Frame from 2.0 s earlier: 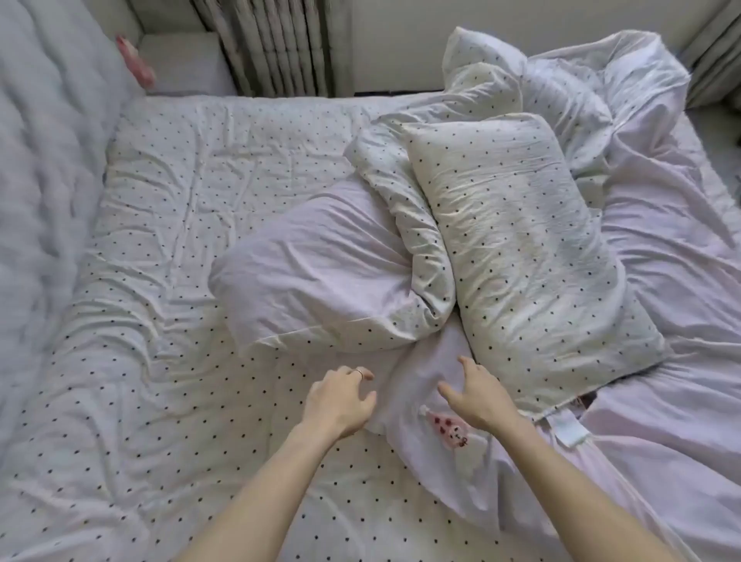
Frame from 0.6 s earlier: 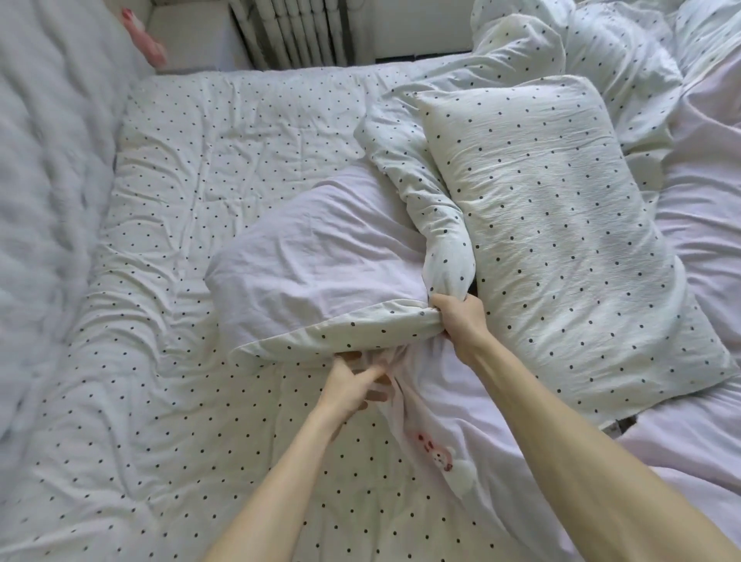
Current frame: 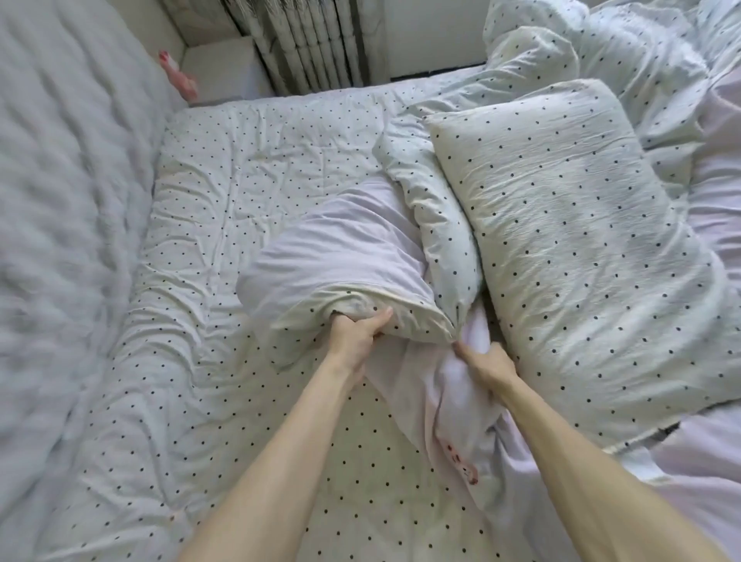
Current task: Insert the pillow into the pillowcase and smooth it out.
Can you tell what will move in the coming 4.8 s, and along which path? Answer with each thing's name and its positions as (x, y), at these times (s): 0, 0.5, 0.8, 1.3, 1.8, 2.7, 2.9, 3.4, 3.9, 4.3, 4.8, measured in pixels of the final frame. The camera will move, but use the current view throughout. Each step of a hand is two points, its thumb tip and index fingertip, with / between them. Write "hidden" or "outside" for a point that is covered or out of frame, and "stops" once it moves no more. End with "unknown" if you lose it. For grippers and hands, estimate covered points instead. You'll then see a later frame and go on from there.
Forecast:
white polka-dot duvet with lilac underside: (486, 313) (483, 337) (429, 342) (382, 357) (360, 370) (287, 398) (193, 440) outside (118, 497) (140, 450) (148, 427)
left hand: (397, 312)/(389, 307) (373, 405)/(360, 405) (322, 451)/(312, 462) (289, 484)/(277, 421) (205, 560)/(210, 547) (194, 550)/(189, 515) outside/(101, 553) outside (22, 533)/(14, 525) (67, 480)/(74, 465) (47, 484)/(52, 490)
right hand: (451, 340)/(482, 350) (387, 494)/(399, 489) (376, 367)/(419, 372) outside (331, 413)/(400, 450) (207, 520)/(235, 515) (109, 446)/(203, 410) outside (87, 423)/(127, 425) (99, 376)/(115, 376) (94, 452)/(107, 405)

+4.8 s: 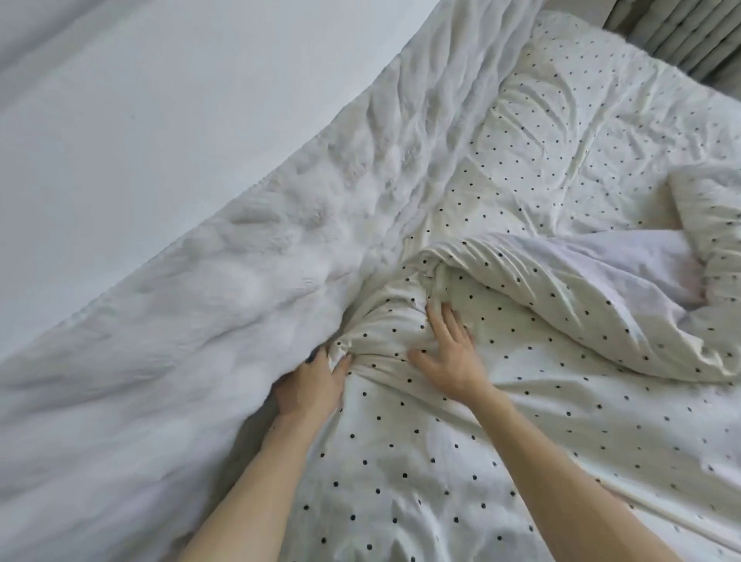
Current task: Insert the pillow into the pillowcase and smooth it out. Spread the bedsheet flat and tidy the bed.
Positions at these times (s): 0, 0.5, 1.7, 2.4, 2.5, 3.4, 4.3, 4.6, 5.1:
white polka-dot duvet with lilac underside: (544, 382) (466, 408) (614, 347) (587, 305) (581, 319) (637, 460) outside (628, 505) (672, 497)
left hand: (350, 352)/(325, 352) (270, 471)/(252, 478) (453, 302)/(439, 253) (429, 261)/(410, 247) (438, 311)/(430, 283) outside outside outside outside
right hand: (411, 349)/(434, 303) (333, 438)/(359, 452) (577, 308)/(564, 321) (478, 298)/(490, 264) (483, 322)/(494, 291) outside outside outside outside

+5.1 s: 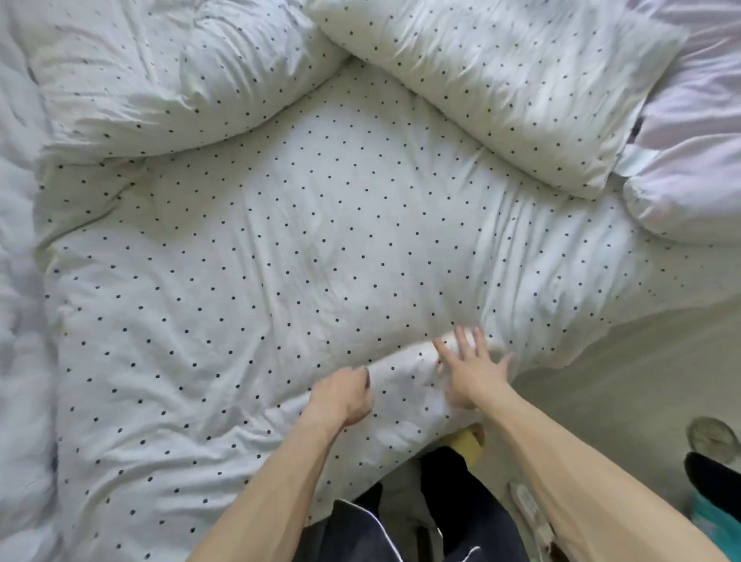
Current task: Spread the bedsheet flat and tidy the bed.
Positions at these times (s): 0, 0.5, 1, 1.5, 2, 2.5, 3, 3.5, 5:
white polka-dot duvet with lilac underside: (336, 243) (497, 163) (617, 181) (630, 184) (575, 205) (572, 208) outside outside outside
left hand: (365, 386)/(362, 387) (578, 271)/(580, 250) (635, 273)/(632, 255) (636, 268)/(633, 254) (567, 299)/(581, 275) (598, 279)/(581, 274) outside/(733, 182) outside outside
right hand: (453, 376)/(433, 329) (647, 285)/(663, 301) (657, 281)/(628, 299) (656, 272)/(616, 294) (650, 328)/(676, 337) (666, 320)/(686, 328) outside/(728, 266) outside outside

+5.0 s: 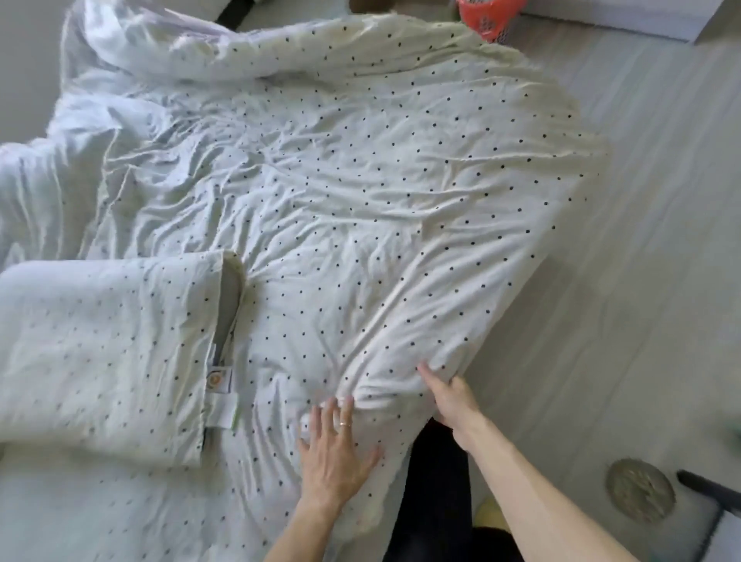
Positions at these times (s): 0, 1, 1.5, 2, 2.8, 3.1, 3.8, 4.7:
white polka-dot duvet with lilac underside: (313, 232) (306, 276) (293, 227) (351, 173) (359, 84) (370, 52) (339, 126) (216, 59)
left hand: (384, 445)/(348, 394) (324, 404)/(309, 368) (334, 327)/(333, 323) (438, 213)/(429, 192) (443, 5)/(393, 53) outside/(406, 14) (475, 87)/(444, 81) (286, 12)/(264, 21)
right hand: (417, 356)/(438, 369) (417, 397)/(487, 384) (420, 314)/(433, 287) (539, 171)/(540, 162) (495, 59)/(512, 54) (510, 28)/(544, 25) (567, 119)/(560, 127) outside

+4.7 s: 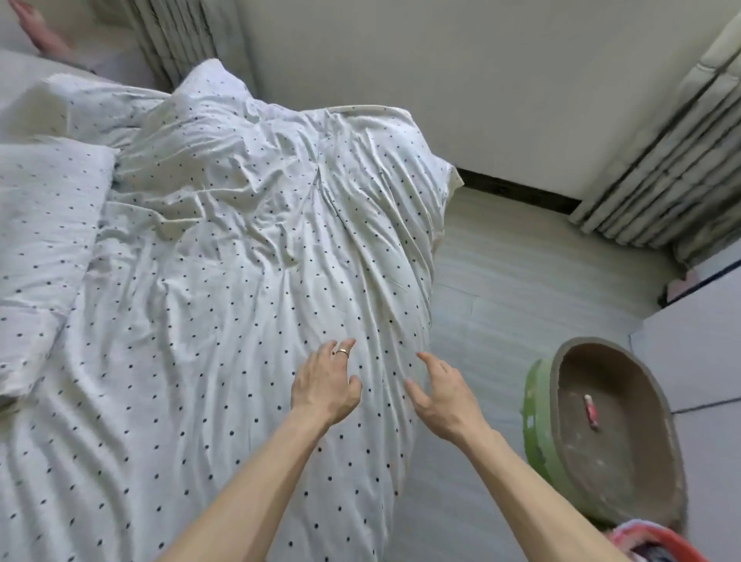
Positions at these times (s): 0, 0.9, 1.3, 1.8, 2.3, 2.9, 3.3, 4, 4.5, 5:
white polka-dot duvet with lilac underside: (232, 313) (317, 257) (298, 260) (315, 174) (316, 144) (384, 113) (347, 159) (380, 130) (319, 158) (280, 174)
left hand: (354, 371)/(349, 336) (416, 321)/(400, 301) (392, 327)/(379, 301) (404, 175)/(388, 178) (381, 127)/(369, 136) (441, 101)/(418, 106) (442, 168)/(428, 158) (452, 140)/(431, 140) (374, 147)/(357, 142) (339, 151)/(321, 147)
right hand: (406, 377)/(420, 351) (469, 314)/(480, 336) (431, 341)/(426, 330) (439, 173)/(447, 169) (412, 108)/(400, 130) (481, 69)/(486, 75) (473, 184)/(483, 189) (488, 129)/(495, 126) (405, 125)/(394, 117) (354, 122)/(357, 127)

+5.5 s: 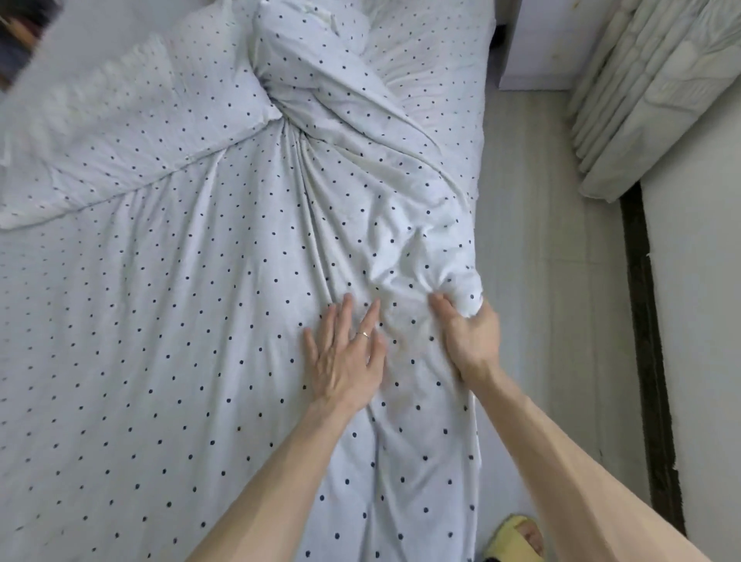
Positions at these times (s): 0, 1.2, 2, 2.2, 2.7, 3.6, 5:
white polka-dot duvet with lilac underside: (243, 313) (256, 213) (323, 101) (330, 107) (339, 95) outside outside
left hand: (377, 334)/(370, 299) (360, 263)/(359, 270) (394, 130)/(386, 122) (394, 137)/(385, 120) (433, 130)/(421, 117) outside outside
right hand: (437, 294)/(444, 296) (425, 199)/(430, 173) (490, 109)/(500, 91) (430, 141)/(429, 118) (483, 138)/(470, 127) outside outside

